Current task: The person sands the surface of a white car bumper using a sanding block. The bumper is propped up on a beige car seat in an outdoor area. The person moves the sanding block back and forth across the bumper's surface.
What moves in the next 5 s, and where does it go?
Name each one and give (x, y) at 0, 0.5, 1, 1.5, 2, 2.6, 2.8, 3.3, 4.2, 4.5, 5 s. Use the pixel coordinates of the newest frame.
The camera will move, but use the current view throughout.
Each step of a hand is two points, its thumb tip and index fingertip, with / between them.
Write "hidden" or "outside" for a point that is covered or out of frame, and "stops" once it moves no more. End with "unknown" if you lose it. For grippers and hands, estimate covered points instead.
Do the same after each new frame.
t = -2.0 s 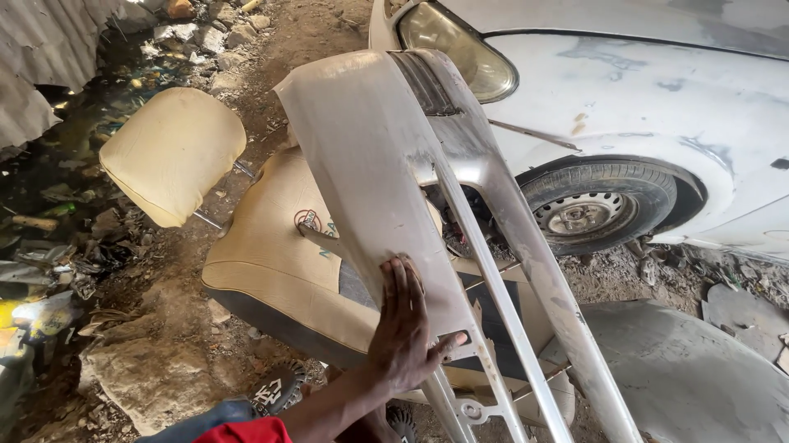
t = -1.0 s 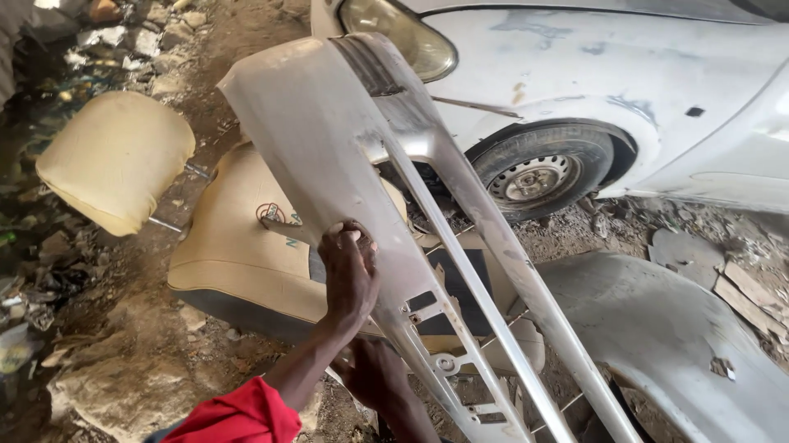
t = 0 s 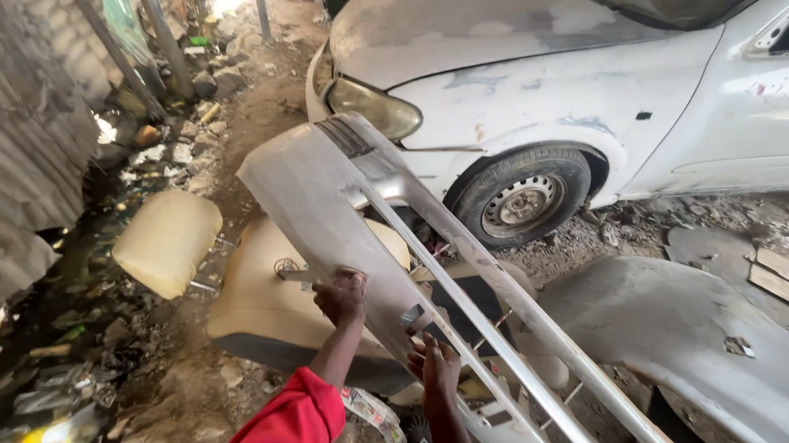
small sanding block: (349, 276) (353, 280) (350, 288) (345, 286) (343, 291) (335, 291) (345, 298) (346, 298) (339, 292) stops
left hand: (353, 278)/(322, 282) (360, 287)/(345, 277) (359, 296)/(343, 285) (339, 278)/(357, 295) (350, 288)/(346, 288) (337, 291)/(338, 288) (350, 298)/(349, 297) (352, 299)/(350, 299) (347, 291)/(341, 288) (348, 288)/(348, 284) (350, 291)/(338, 286)
right hand: (427, 333)/(417, 341) (433, 318)/(425, 328) (438, 308)/(435, 312) (438, 306)/(426, 314) (438, 308)/(435, 322) (440, 311)/(421, 321) (440, 310)/(429, 318) (441, 311)/(424, 316) (440, 308)/(427, 312) (448, 312)/(433, 316) (448, 310)/(432, 312)

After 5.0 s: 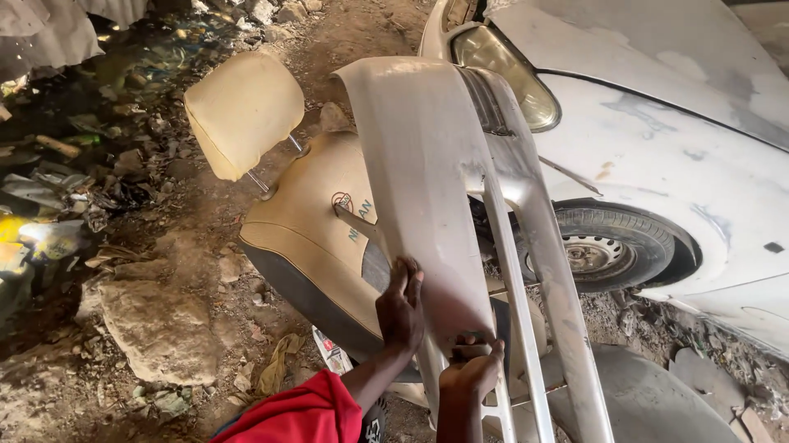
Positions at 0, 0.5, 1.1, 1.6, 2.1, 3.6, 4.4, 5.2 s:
small sanding block: (408, 266) (405, 264) (402, 251) (403, 259) (400, 254) (400, 250) (389, 228) (396, 247)
left hand: (418, 271)/(403, 256) (413, 275)/(405, 255) (411, 262)/(402, 243) (408, 265)/(408, 251) (406, 261)/(405, 248) (408, 260)/(397, 241) (397, 238)/(387, 222) (407, 256)/(395, 239)

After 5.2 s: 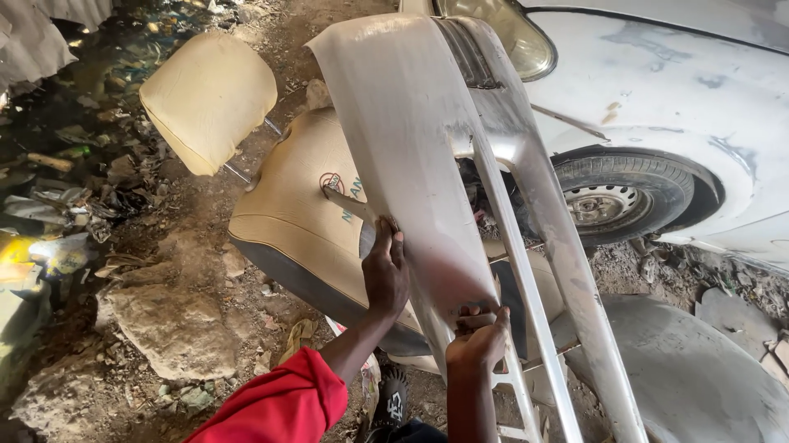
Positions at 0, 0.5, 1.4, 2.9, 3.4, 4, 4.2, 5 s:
small sanding block: (387, 225) (380, 206) (383, 213) (378, 196) (375, 194) (380, 205) (375, 195) (393, 230)
left hand: (398, 233)/(385, 216) (386, 210)/(379, 200) (392, 221)/(380, 204) (386, 209)/(372, 189) (382, 205)/(370, 188) (388, 216)/(376, 195) (382, 206)/(369, 188) (399, 245)/(387, 221)

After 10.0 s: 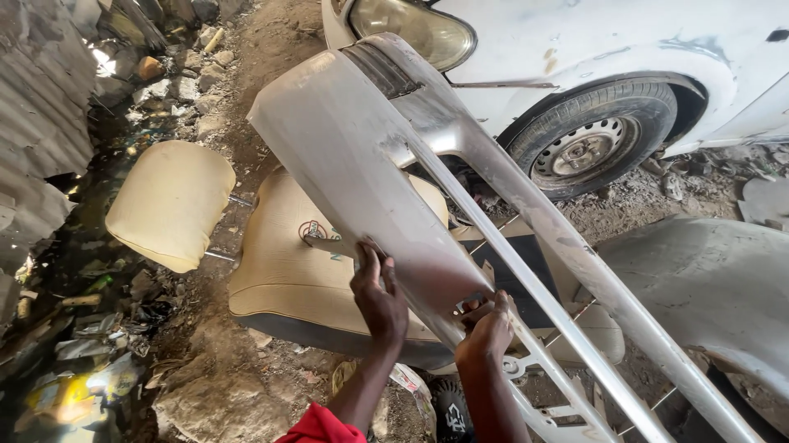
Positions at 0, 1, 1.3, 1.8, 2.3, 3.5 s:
small sanding block: (370, 249) (357, 234) (364, 240) (366, 245) (371, 250) (363, 238)
left hand: (387, 258)/(365, 239) (374, 247)/(350, 229) (381, 249)/(358, 233) (379, 251)/(356, 237) (384, 257)/(362, 241) (384, 251)/(364, 235)
right hand: (503, 294)/(490, 295) (505, 294)/(494, 295) (504, 295)/(492, 296) (503, 293)/(497, 294) (503, 294)/(495, 295) (504, 293)/(501, 309)

